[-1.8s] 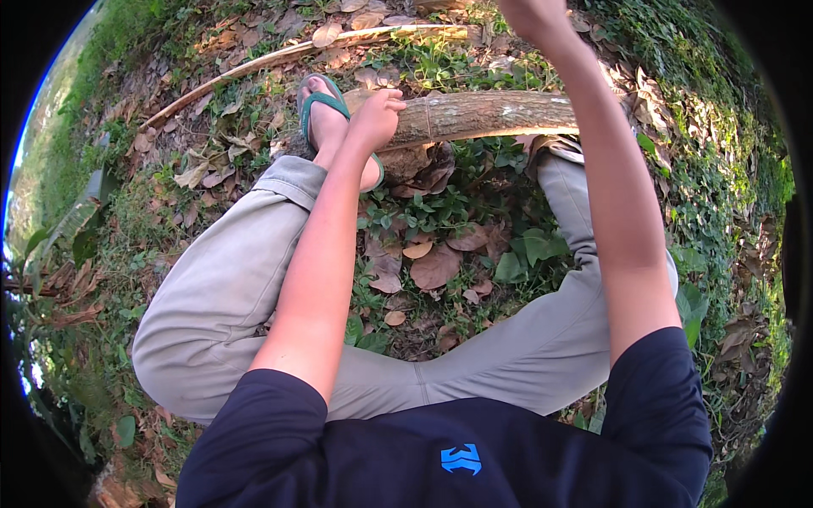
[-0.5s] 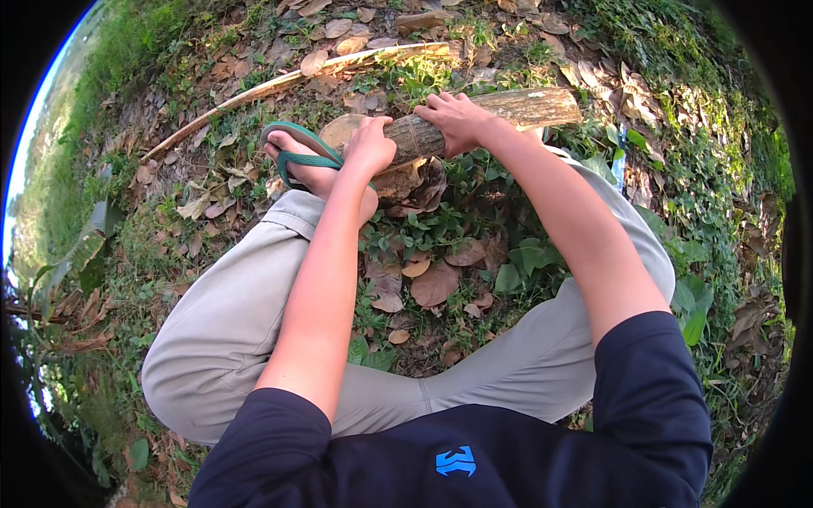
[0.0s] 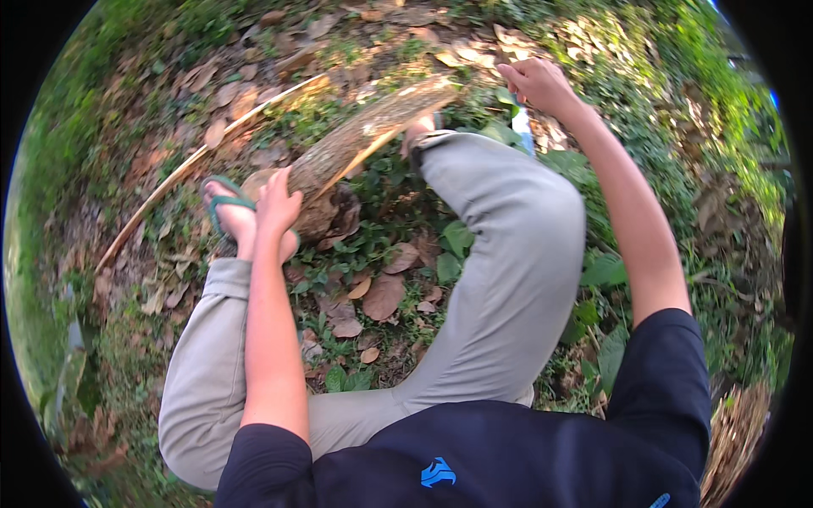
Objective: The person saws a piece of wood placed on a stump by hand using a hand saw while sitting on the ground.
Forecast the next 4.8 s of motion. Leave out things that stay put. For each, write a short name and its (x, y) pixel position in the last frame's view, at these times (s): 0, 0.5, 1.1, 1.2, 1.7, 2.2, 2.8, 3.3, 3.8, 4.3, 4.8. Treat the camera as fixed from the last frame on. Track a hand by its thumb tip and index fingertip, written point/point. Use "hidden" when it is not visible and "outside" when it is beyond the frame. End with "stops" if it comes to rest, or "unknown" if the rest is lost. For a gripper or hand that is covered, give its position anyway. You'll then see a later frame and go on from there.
short bark-covered log: (335, 152) (332, 151) (339, 157) (313, 166) (336, 157) (333, 157) (329, 160) (335, 164) (328, 156) stops
hand saw with red handle: (525, 137) (526, 143) (532, 136) (520, 123) (491, 2) (316, 180) (316, 210) (326, 202) (318, 189) (339, 209) (331, 196)
left hand: (295, 193)/(286, 166) (296, 208)/(283, 168) (310, 208)/(299, 167) (306, 208)/(292, 170) (312, 203)/(295, 165) (311, 202)/(293, 165) (309, 202)/(292, 165) (311, 204)/(296, 168) (309, 204)/(290, 166) (301, 202)/(289, 167) (298, 198)/(288, 164)
right hand: (497, 96)/(501, 90) (519, 193)/(517, 191) (536, 162)/(538, 166) (549, 133)/(545, 142) (527, 107)/(518, 123) (342, 205)/(353, 219) (343, 238)/(357, 253) (357, 231)/(366, 251) (347, 217)/(356, 241) (362, 237)/(380, 266) (355, 221)/(374, 246)

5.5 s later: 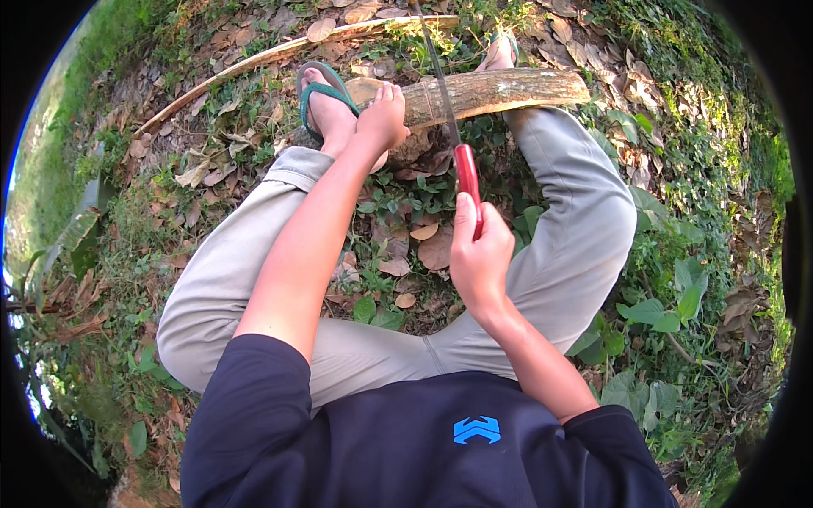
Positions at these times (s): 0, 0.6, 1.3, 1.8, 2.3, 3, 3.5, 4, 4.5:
hand saw with red handle: (456, 137) (434, 92) (444, 140) (438, 108) (449, 148) (444, 157) (453, 155) (496, 125) (442, 104)
left hand: (404, 127)/(394, 83) (406, 131)/(396, 85) (403, 125)/(397, 84) (402, 126)/(393, 83) (395, 115)/(396, 84) (394, 113)/(396, 82) (394, 120)/(397, 85) stops
right hand: (466, 188)/(466, 220) (445, 115)/(446, 145) (453, 177)/(457, 208) (452, 133)/(457, 160) (458, 187)/(465, 215) (457, 195)/(463, 222) (464, 197)/(467, 223) (510, 203)/(502, 237) (457, 137)/(458, 160)

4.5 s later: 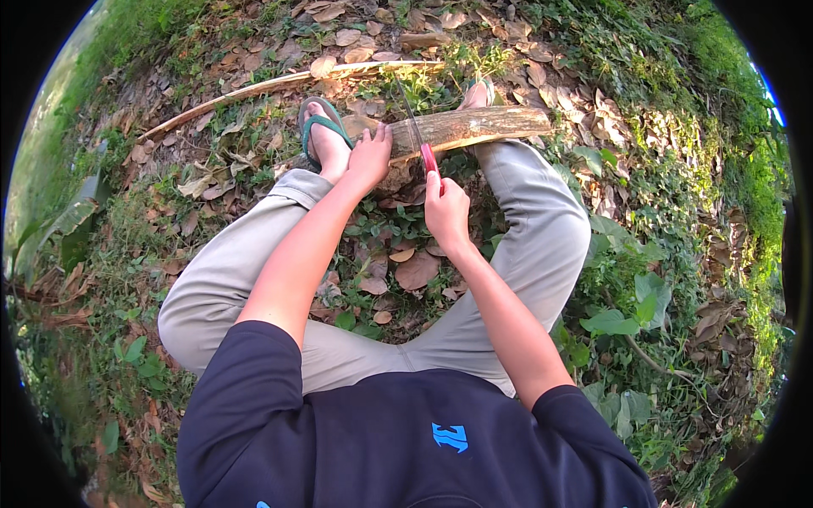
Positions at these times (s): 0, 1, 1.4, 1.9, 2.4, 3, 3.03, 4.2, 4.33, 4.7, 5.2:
hand saw with red handle: (422, 142) (437, 144) (418, 148) (421, 156) (441, 162) (416, 124) (415, 127) (415, 135) (415, 124) (447, 84) (420, 155)
left hand: (382, 159)/(386, 125) (379, 161)/(384, 129) (383, 164)/(388, 130) (387, 170)/(387, 129) (385, 171)/(385, 135) (392, 173)/(391, 138) (392, 173)/(391, 138) (394, 181)/(390, 142) stops
right hand: (432, 171)/(433, 191) (457, 185)/(454, 213) (433, 179)/(433, 203) (436, 188)/(438, 213) (442, 198)/(445, 203) (429, 125)/(432, 147) (430, 133)/(432, 155) (431, 154)/(431, 174) (429, 127)/(431, 148) (457, 125)/(460, 148) (431, 190)/(436, 210)

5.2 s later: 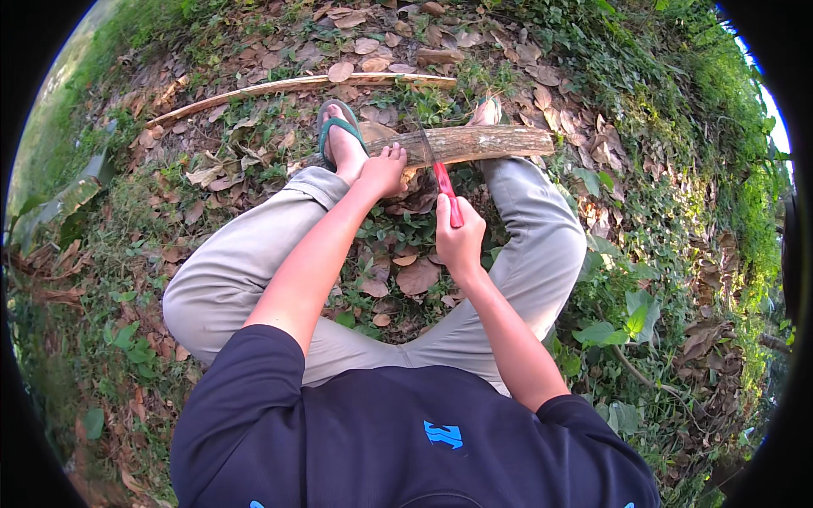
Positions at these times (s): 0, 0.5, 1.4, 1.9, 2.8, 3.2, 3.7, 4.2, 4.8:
hand saw with red handle: (436, 164) (432, 154) (442, 140) (442, 161) (434, 167) (443, 175) (433, 156) (437, 176) (437, 152)
left hand: (402, 189)/(403, 149) (402, 189)/(402, 150) (402, 191)/(404, 153) (401, 190)/(404, 151) (402, 191)/(405, 152) (402, 191)/(403, 151) (393, 171)/(404, 153) (393, 171)/(402, 153) (403, 190)/(405, 150)
right hand: (443, 197)/(446, 216) (441, 184)/(443, 203) (451, 175)/(458, 191) (453, 196)/(459, 215) (440, 206)/(445, 224) (456, 210)/(455, 229) (441, 189)/(443, 206) (446, 213)/(448, 233) (443, 180)/(446, 201)

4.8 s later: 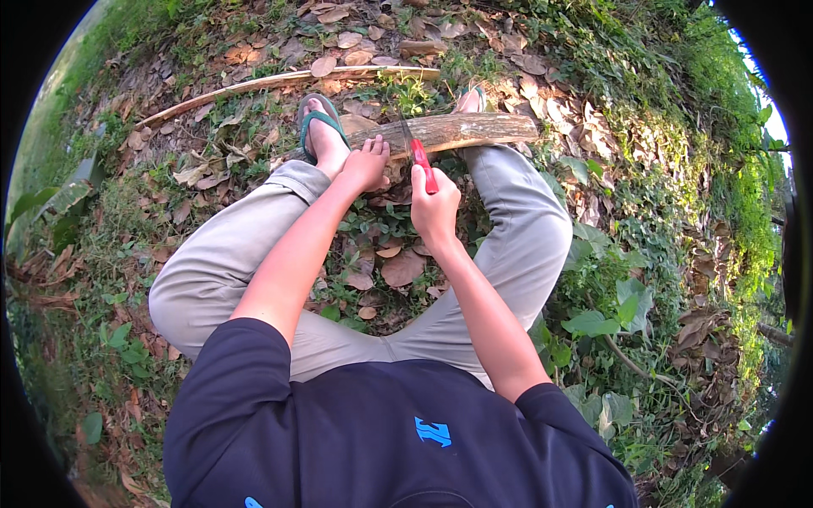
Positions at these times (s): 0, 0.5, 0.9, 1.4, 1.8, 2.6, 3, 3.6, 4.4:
hand saw with red handle: (413, 142) (400, 141) (446, 146) (422, 153) (423, 168) (411, 144) (406, 135) (407, 135) (442, 139)
right hand: (419, 171)/(423, 191) (399, 172)/(408, 190) (444, 205)/(448, 217) (431, 191)/(436, 207) (434, 195)/(435, 212) (425, 155)/(429, 178) (417, 165)/(420, 179) (417, 142)/(421, 163) (441, 200)/(441, 214)

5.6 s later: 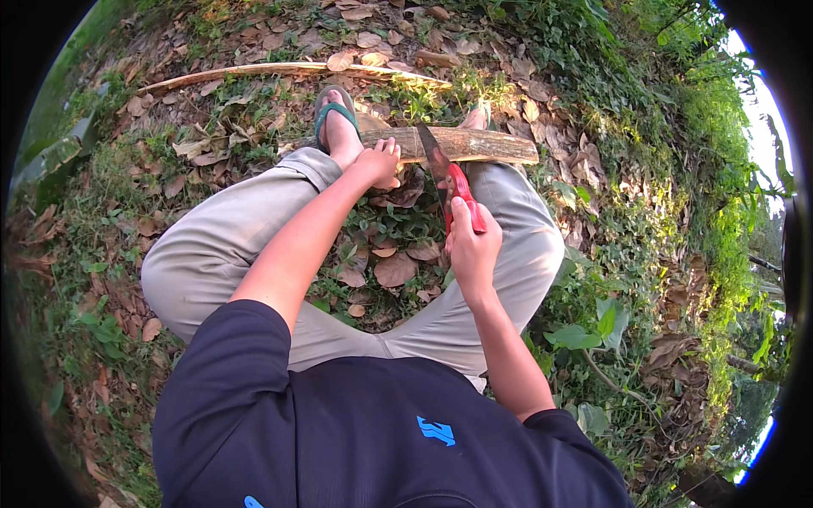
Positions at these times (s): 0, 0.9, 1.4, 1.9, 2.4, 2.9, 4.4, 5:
hand saw with red handle: (445, 169) (457, 146) (434, 116) (437, 162) (445, 183) (448, 163) (495, 190) (442, 148)
right hand: (456, 199)/(454, 221) (475, 140)/(472, 162) (434, 87)/(439, 105) (441, 204)/(440, 216) (454, 223)/(457, 237) (463, 182)/(464, 197) (498, 245)/(496, 249) (450, 179)/(449, 186)

